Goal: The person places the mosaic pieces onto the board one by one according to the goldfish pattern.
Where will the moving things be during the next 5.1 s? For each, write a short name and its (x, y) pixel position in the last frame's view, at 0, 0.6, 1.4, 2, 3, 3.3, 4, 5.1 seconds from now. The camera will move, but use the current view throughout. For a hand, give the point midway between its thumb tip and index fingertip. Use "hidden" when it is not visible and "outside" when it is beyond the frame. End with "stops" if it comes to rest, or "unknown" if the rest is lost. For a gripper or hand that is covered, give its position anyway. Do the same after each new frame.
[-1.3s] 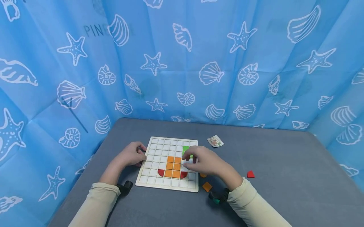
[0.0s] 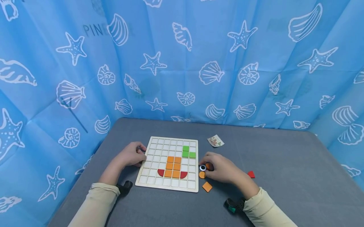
black and white eye piece: (202, 168) (204, 168) (180, 162) (164, 163) (162, 166) stops
right hand: (205, 169) (206, 170) (183, 163) (166, 165) (167, 165) (181, 160) (208, 177) (209, 191)

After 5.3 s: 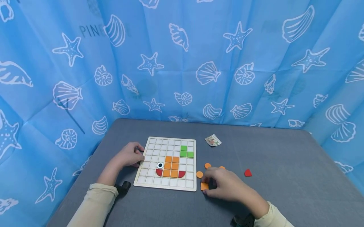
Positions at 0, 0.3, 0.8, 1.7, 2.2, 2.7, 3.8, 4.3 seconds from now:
orange square piece: (205, 186) (203, 183) (186, 174) (162, 158) stops
right hand: (206, 189) (204, 185) (187, 176) (163, 160) (164, 159) (164, 159) (228, 168) (252, 170)

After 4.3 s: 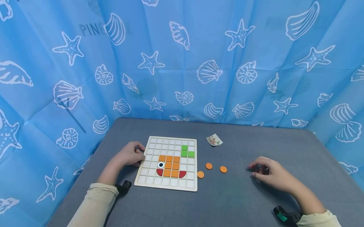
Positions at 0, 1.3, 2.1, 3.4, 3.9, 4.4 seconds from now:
red quarter-circle piece: hidden (250, 172) (231, 167) (185, 153) (167, 150) (163, 151)
right hand: (254, 171) (253, 173) (233, 169) (187, 155) (170, 151) (165, 153)

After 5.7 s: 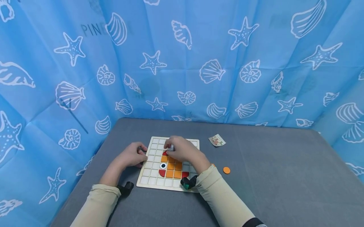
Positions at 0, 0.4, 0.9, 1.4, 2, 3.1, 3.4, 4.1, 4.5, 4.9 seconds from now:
orange round piece: (226, 170) (226, 170) (226, 170) (226, 170) (227, 170) (224, 169) (216, 167) (179, 163) (155, 163) (153, 168)
right hand: (169, 151) (184, 146) (225, 162) (229, 168) (229, 171) (226, 170) (220, 169) (181, 165) (158, 165) (155, 169)

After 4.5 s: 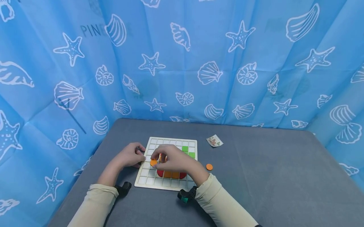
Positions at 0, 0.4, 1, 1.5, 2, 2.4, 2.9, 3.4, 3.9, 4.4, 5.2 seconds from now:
orange round piece: (154, 163) (151, 168) (152, 172) stops
orange round piece: (209, 167) (209, 167) (209, 167) (209, 167) (209, 167) (209, 167) (209, 167) (209, 167) (209, 168) (207, 167) (179, 160)
right hand: (157, 164) (154, 169) (154, 174) (156, 172) (156, 172) (164, 164) (195, 161) (210, 169) (212, 169) (209, 168) (181, 161)

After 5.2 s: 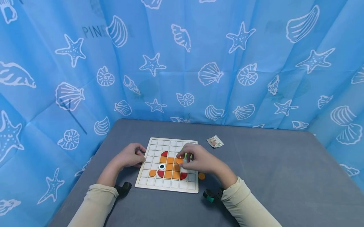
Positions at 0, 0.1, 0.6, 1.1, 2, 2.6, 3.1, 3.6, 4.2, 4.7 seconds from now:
orange round piece: (179, 161) (174, 161) (153, 158) (149, 161) (148, 165) stops
right hand: (182, 162) (177, 161) (155, 160) (151, 162) (149, 165) (151, 164) (169, 160) (199, 164) (209, 175) (206, 177)

